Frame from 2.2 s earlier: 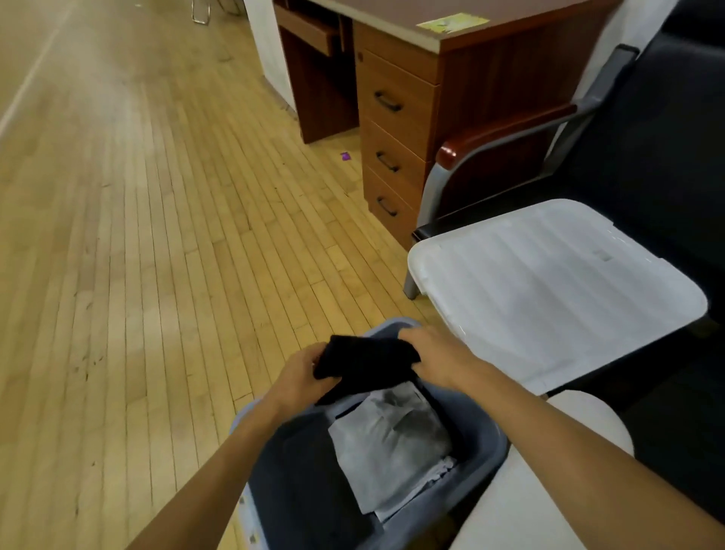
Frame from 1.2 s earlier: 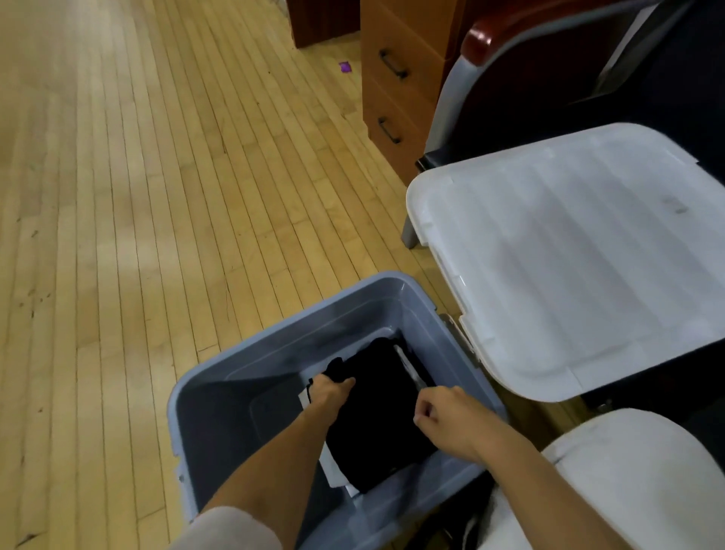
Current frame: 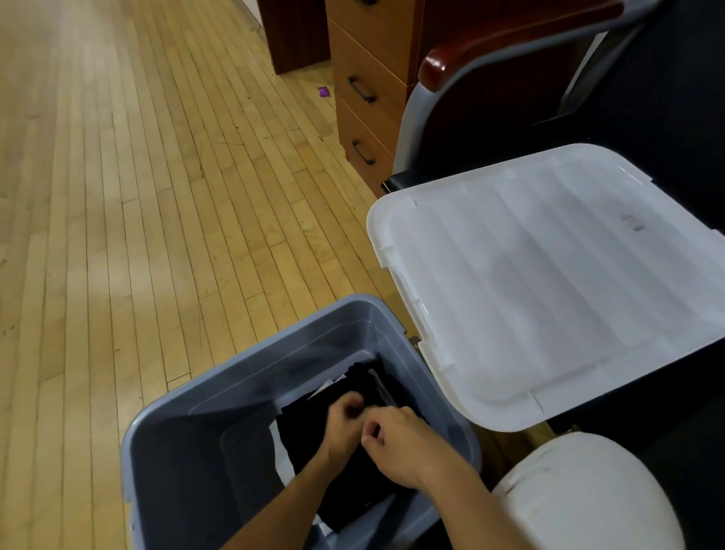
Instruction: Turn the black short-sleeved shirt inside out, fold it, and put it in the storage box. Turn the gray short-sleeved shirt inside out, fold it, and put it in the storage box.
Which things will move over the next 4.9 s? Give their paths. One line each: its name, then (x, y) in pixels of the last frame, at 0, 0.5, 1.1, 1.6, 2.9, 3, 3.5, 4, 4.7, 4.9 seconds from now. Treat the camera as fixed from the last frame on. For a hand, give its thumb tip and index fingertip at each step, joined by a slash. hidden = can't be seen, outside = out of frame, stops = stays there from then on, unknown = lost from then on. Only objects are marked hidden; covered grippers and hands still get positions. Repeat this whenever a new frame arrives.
left hand: (375, 412)/(372, 413) (387, 421)/(394, 426) outside outside unknown
right hand: (364, 431)/(362, 434) (382, 416)/(380, 414) outside unknown

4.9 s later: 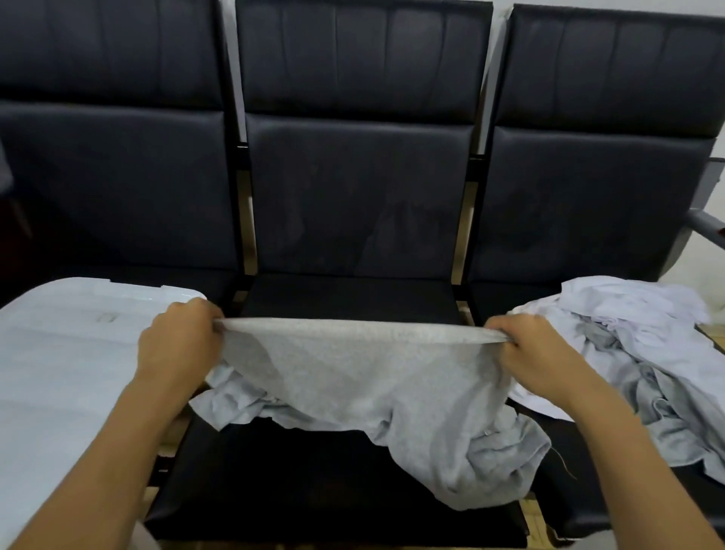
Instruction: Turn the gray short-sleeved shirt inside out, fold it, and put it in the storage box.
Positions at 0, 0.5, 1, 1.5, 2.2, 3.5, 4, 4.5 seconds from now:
gray sleeveless shirt: (374, 388) (351, 351) (320, 342) (339, 389) (385, 386) (332, 377) (342, 387) (347, 358)
left hand: (198, 325)/(214, 327) (160, 286)/(183, 272) (139, 409)/(187, 395) (339, 390)/(351, 379) (468, 338)/(462, 304) (317, 300)/(326, 296) (388, 336)/(383, 334) (275, 263)/(278, 266)
right hand: (508, 344)/(499, 358) (510, 277)/(493, 260) (445, 406)/(430, 411) (454, 371)/(468, 348) (512, 416)/(519, 397) (405, 398)/(415, 401) (415, 397)/(408, 397) (480, 273)/(468, 277)

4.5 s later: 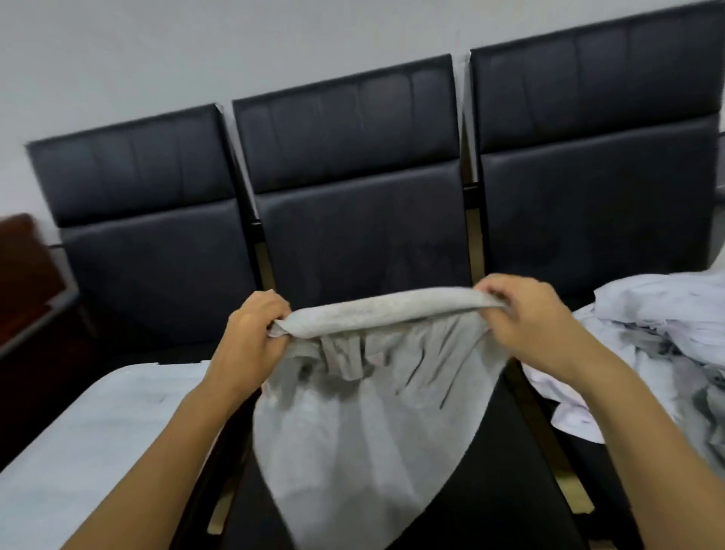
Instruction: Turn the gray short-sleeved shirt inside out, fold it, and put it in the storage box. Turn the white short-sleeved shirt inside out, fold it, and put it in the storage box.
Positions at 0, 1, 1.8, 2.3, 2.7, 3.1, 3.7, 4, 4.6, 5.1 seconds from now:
gray sleeveless shirt: (368, 408) (386, 460) (368, 445) (395, 472) (416, 436) (433, 435) outside outside outside outside
left hand: (286, 326)/(289, 329) (297, 369)/(283, 368) outside/(298, 483) (344, 519)/(344, 487) (348, 367)/(347, 362) (394, 464)/(392, 405) outside unknown
right hand: (479, 302)/(467, 309) (453, 301)/(452, 305) (483, 495)/(459, 469) (346, 488)/(334, 497) (457, 378)/(467, 401) (432, 476)/(445, 429) (268, 525)/(244, 521) outside outside outside

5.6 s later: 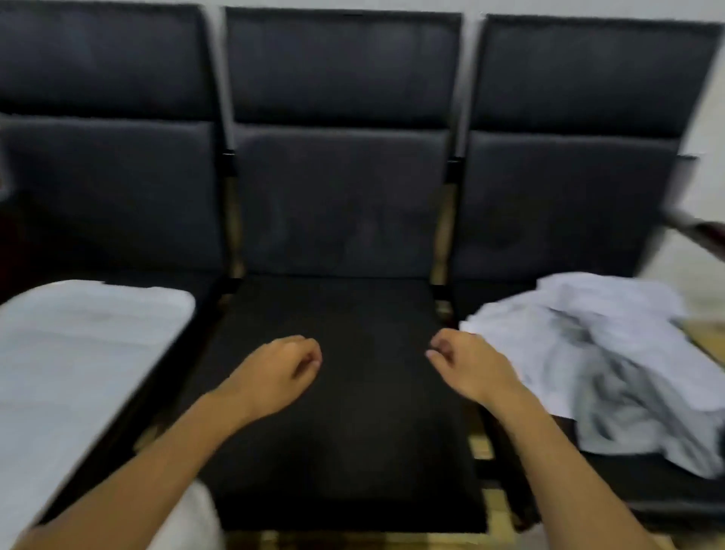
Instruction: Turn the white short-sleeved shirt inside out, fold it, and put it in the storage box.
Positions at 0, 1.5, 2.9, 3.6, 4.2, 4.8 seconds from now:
white sleeveless shirt: (521, 346) (332, 414) (340, 386) (328, 399) (297, 394) (321, 399)
left hand: (316, 365)/(318, 369) (354, 358)/(351, 315) (290, 292)/(304, 312) (294, 423)/(303, 397) (244, 279)/(257, 284) (274, 397)/(251, 411)
right hand: (428, 352)/(431, 346) (364, 282)/(346, 302) (491, 306)/(485, 314) (377, 372)/(377, 369) (370, 331)/(367, 334) (315, 429)/(308, 409)

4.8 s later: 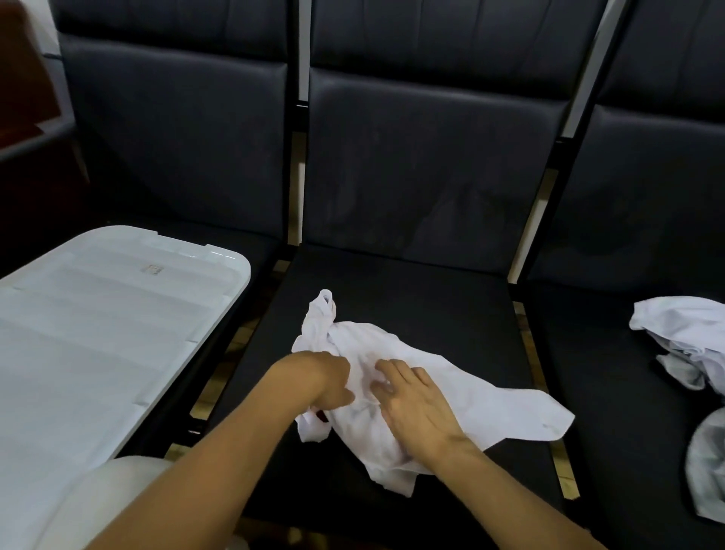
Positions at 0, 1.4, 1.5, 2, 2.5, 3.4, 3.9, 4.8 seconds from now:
white sleeveless shirt: (402, 403) (412, 407) (414, 405) (406, 411) (426, 386) (405, 264) (363, 420) (449, 387)
left hand: (350, 389)/(325, 402) (444, 312)/(430, 301) (425, 302)/(418, 306) (421, 370)/(424, 367) (280, 314)/(306, 323) (183, 236)/(192, 233) (277, 385)/(273, 380) (492, 328)/(477, 314)
right hand: (383, 429)/(378, 406) (426, 296)/(424, 282) (425, 299)/(428, 288) (456, 284)/(472, 332) (579, 307)/(580, 349) (657, 250)/(635, 267) (510, 426)/(537, 458) (606, 402)/(599, 386)

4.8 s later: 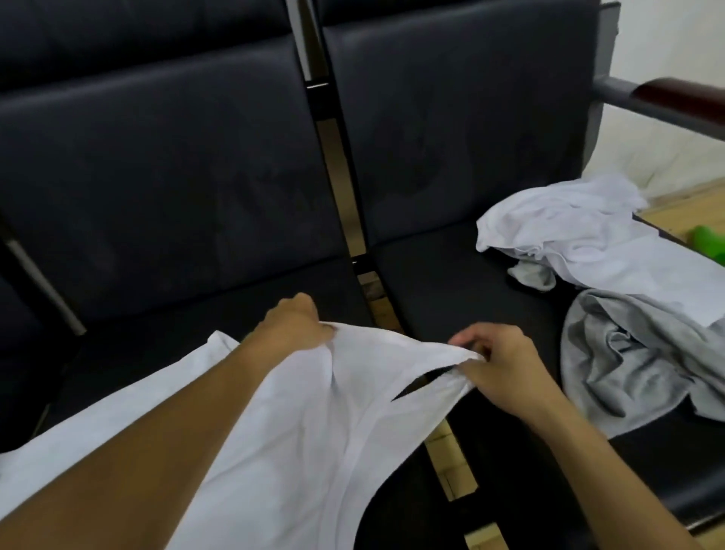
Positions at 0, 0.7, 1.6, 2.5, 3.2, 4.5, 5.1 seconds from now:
white sleeveless shirt: (289, 442) (351, 420) (338, 438) (280, 476) hidden (236, 492) outside
left hand: (330, 331)/(312, 321) (417, 295)/(409, 288) (409, 246)/(412, 236) (300, 332)/(309, 337) unknown
right hand: (461, 363)/(445, 350) (550, 401)/(536, 394) (522, 335)/(532, 340) (405, 435)/(404, 429) unknown

